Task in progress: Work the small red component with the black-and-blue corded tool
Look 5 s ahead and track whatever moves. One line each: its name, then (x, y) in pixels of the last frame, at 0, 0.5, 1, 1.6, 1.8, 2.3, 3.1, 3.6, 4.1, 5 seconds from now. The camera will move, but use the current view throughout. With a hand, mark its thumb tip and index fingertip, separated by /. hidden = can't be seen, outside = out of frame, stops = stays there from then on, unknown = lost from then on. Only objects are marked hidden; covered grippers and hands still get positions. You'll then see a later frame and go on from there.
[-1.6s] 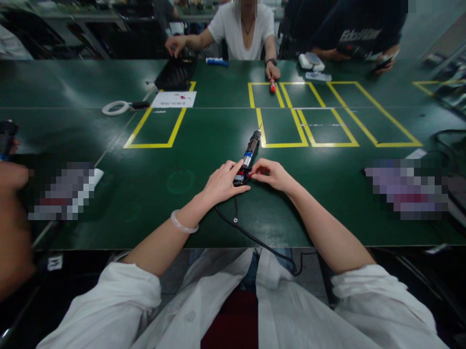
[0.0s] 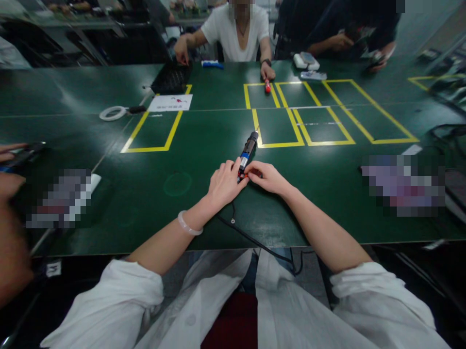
black-and-blue corded electric screwdriver: (246, 155) (208, 151) (149, 136) stops
small red component: hidden hidden hidden hidden (221, 162) (241, 175) stops
left hand: (247, 178)/(241, 160) (206, 171)/(200, 155) (156, 149)/(145, 146) (172, 138)/(169, 138) (226, 152)/(230, 152) (243, 168)/(247, 168) (246, 179)/(244, 173) (245, 180)/(243, 172) (244, 182)/(242, 173) (176, 156)/(169, 146)

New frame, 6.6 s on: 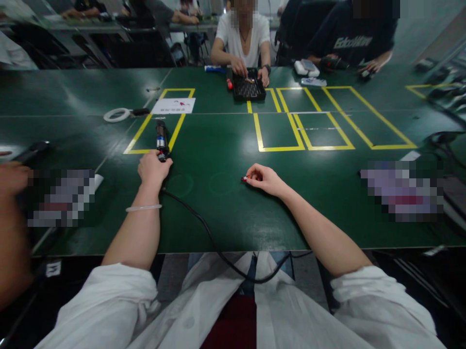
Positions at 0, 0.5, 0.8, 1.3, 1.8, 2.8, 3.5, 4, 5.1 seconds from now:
black-and-blue corded electric screwdriver: (162, 140) (225, 153) (246, 161) (247, 162) (247, 162) (242, 159) (170, 155) (159, 145) (161, 144)
left hand: (171, 159)/(160, 153) (220, 178)/(217, 165) (235, 189)/(236, 174) (236, 189)/(237, 175) (239, 186)/(236, 165) (237, 179)/(229, 169) (167, 170)/(157, 166) (194, 160)/(188, 144) (170, 159)/(157, 151)

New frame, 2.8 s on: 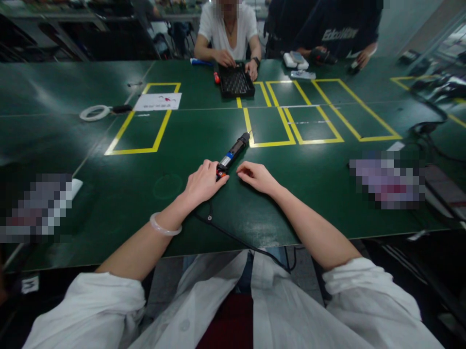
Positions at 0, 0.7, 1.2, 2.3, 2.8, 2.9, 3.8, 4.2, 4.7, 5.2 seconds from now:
black-and-blue corded electric screwdriver: (231, 156) (155, 154) (141, 145) (143, 144) (139, 145) stops
small red component: hidden hidden hidden hidden hidden (204, 167) (235, 175) stops
left hand: (228, 177)/(220, 167) (153, 171)/(143, 167) (182, 159)/(174, 142) (155, 159)/(140, 151) (179, 150)/(181, 145) (207, 155)/(212, 147) (237, 172)/(235, 176) (238, 179)/(234, 173) stops

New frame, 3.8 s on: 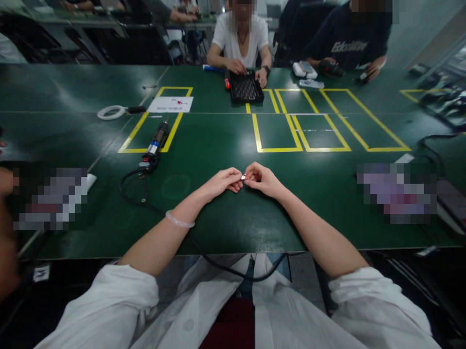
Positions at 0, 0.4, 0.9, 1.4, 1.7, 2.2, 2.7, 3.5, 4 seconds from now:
black-and-blue corded electric screwdriver: (155, 145) (155, 145) (155, 145) (155, 145) (155, 145) (155, 145) (155, 145) (217, 153) (240, 163)
left hand: (245, 175)/(242, 179) (246, 183)/(242, 177) (244, 183)/(241, 176) (245, 182)/(241, 176) (244, 179)/(242, 176) (208, 157)/(208, 153) (164, 164)/(149, 158) (223, 175)/(215, 161) (240, 186)/(240, 165)

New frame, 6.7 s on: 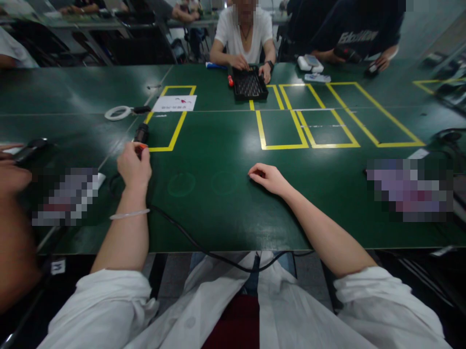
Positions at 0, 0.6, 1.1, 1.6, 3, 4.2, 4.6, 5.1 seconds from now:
black-and-blue corded electric screwdriver: (138, 142) (138, 142) (138, 142) (138, 142) (138, 142) (142, 146) (203, 148) (246, 159)
small red component: (138, 149) (244, 179) (245, 178) (246, 176) (246, 175) (244, 179) (245, 176) (249, 175)
left hand: (151, 151)/(147, 147) (246, 179)/(249, 164) (245, 174)/(243, 178) (248, 181)/(244, 176) (247, 179)/(245, 176) (159, 161)/(144, 155) (211, 170)/(203, 154) (245, 183)/(244, 163)

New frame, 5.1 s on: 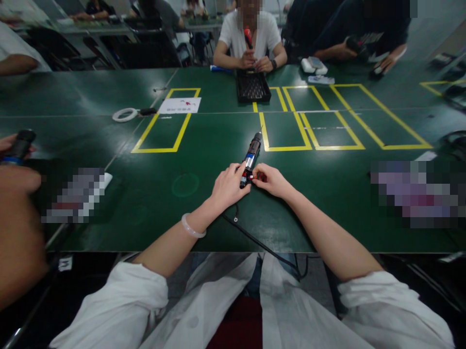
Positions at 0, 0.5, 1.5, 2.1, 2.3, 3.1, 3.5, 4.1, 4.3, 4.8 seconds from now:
black-and-blue corded electric screwdriver: (250, 160) (251, 160) (227, 150) (139, 149) (135, 149) stops
left hand: (248, 185)/(248, 164) (248, 184)/(247, 164) (225, 168)/(219, 151) (149, 164)/(134, 157) (144, 165)/(130, 158) (210, 160)/(212, 152) (252, 179)/(253, 166) (252, 179)/(248, 179) (252, 181)/(248, 178) (251, 183)/(246, 177)

